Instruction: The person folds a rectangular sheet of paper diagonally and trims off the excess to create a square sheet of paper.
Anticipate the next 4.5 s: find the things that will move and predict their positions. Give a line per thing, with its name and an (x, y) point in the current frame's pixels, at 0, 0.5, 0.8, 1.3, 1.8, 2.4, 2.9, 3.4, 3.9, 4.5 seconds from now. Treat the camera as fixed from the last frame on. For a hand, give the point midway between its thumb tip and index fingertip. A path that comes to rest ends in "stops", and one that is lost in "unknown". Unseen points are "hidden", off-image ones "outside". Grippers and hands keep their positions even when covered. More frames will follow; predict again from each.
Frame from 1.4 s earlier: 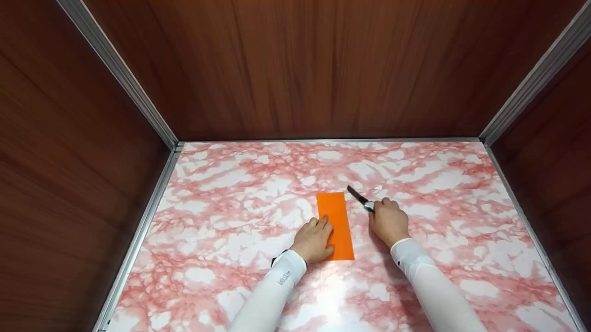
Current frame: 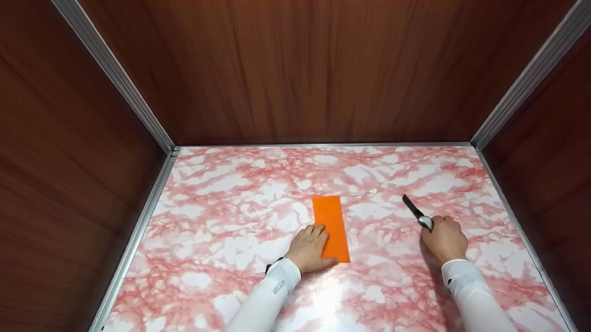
narrow orange paper strip: (331, 228) (331, 228) (331, 228) (330, 226) (333, 225) (367, 227) (376, 226) stops
right hand: (432, 224) (427, 217) (391, 230) (341, 246) (333, 240) (367, 240) (371, 238) (350, 249) (350, 247) (350, 239)

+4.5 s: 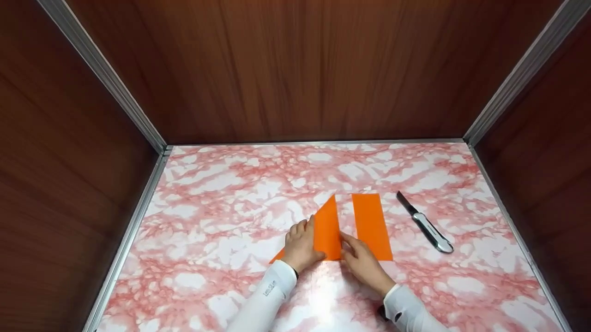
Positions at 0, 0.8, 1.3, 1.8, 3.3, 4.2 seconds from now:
orange square paper with diagonal fold: (322, 235) (324, 236) (336, 233) (325, 226) (318, 227) (318, 227)
left hand: (324, 231) (314, 223) (320, 235) (302, 221) (293, 219) (322, 233)
right hand: (344, 237) (348, 229) (355, 223) (358, 229) (350, 229) (352, 230)

